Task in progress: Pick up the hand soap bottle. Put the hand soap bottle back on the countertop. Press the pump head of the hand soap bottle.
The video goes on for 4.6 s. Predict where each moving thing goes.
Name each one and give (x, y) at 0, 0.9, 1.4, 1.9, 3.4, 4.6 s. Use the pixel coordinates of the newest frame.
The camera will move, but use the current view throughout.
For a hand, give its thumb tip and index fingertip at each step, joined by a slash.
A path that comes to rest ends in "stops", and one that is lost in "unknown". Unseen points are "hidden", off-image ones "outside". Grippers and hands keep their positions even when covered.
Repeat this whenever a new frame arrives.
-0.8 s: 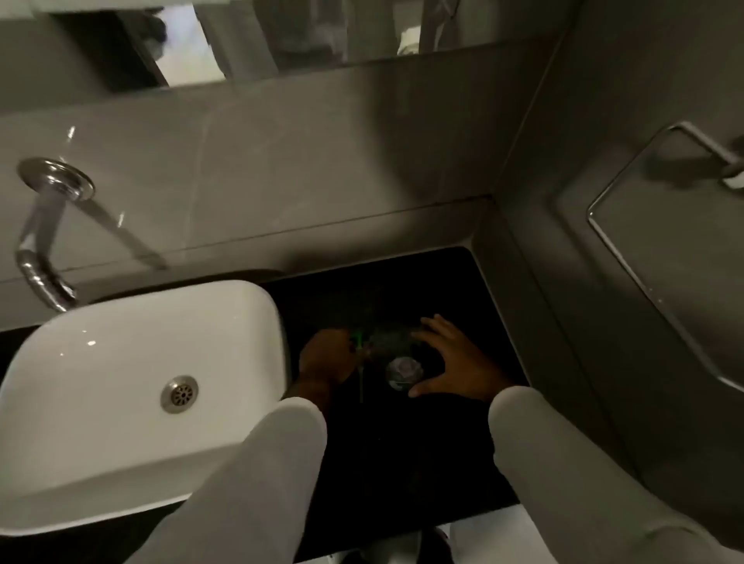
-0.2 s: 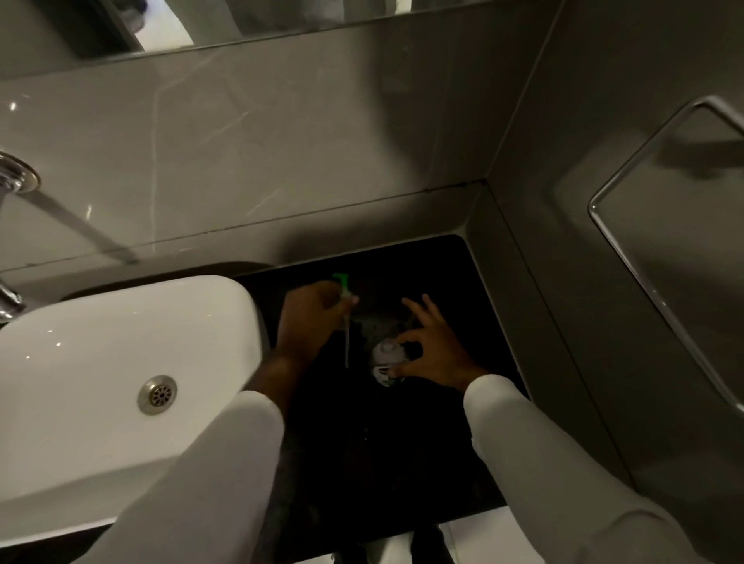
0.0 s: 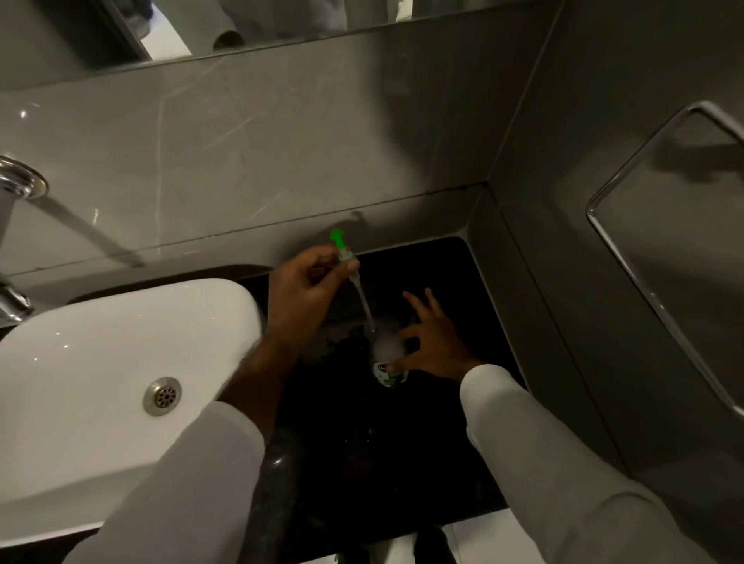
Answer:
green soap pump head with dip tube: (343, 249) (393, 322) (384, 331) (384, 331) (391, 332) (385, 333)
left hand: (351, 266)/(347, 254) (386, 336)/(394, 319) (385, 348)/(384, 309) (390, 352)/(368, 309) (402, 350)/(381, 312) (385, 330)/(395, 315)
right hand: (390, 366)/(394, 350) (387, 360)/(393, 332) (387, 360)/(392, 341) (388, 362)/(396, 348) (392, 361)/(399, 327) (387, 364)/(392, 341)

